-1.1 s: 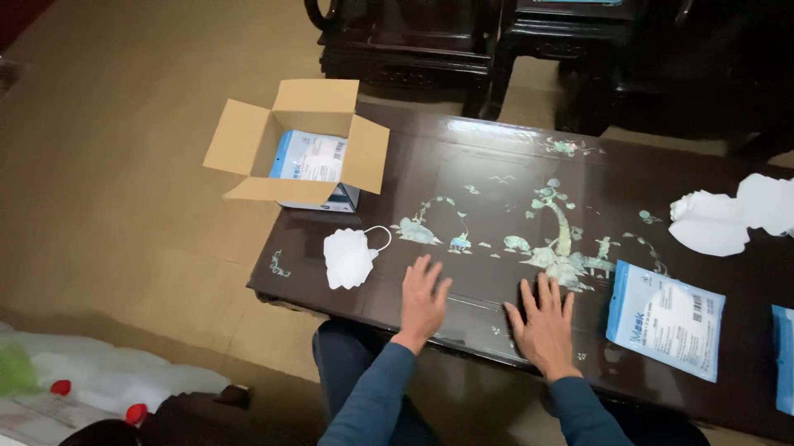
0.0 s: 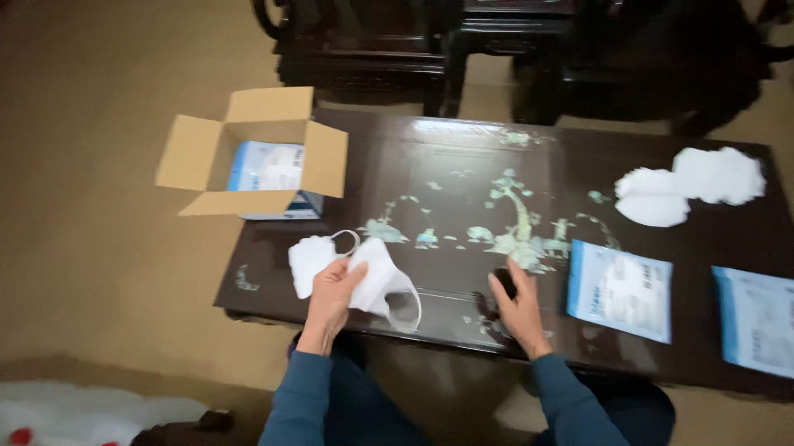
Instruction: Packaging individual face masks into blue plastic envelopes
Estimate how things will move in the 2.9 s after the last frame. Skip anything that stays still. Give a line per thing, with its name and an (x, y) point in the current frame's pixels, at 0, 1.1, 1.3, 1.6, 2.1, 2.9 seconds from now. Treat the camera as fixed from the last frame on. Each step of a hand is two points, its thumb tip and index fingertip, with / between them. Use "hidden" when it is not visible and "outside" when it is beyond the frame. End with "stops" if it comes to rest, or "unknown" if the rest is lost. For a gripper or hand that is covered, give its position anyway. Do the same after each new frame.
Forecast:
white folded face mask: (378, 280) (466, 304) (456, 298) (452, 294) (455, 294) (482, 310)
blue and white plastic envelope: (620, 290) (620, 290) (620, 290) (620, 290) (621, 289) (536, 290)
left hand: (369, 267)/(366, 265) (457, 301)/(459, 288) (432, 270)/(442, 269) (460, 287)/(451, 283) (462, 286)/(457, 287) (479, 299)/(482, 301)
right hand: (491, 279)/(500, 260) (494, 286)/(483, 283) (474, 294)/(478, 288) (471, 294)/(475, 288) (578, 283)/(602, 277) (510, 315)/(511, 311)

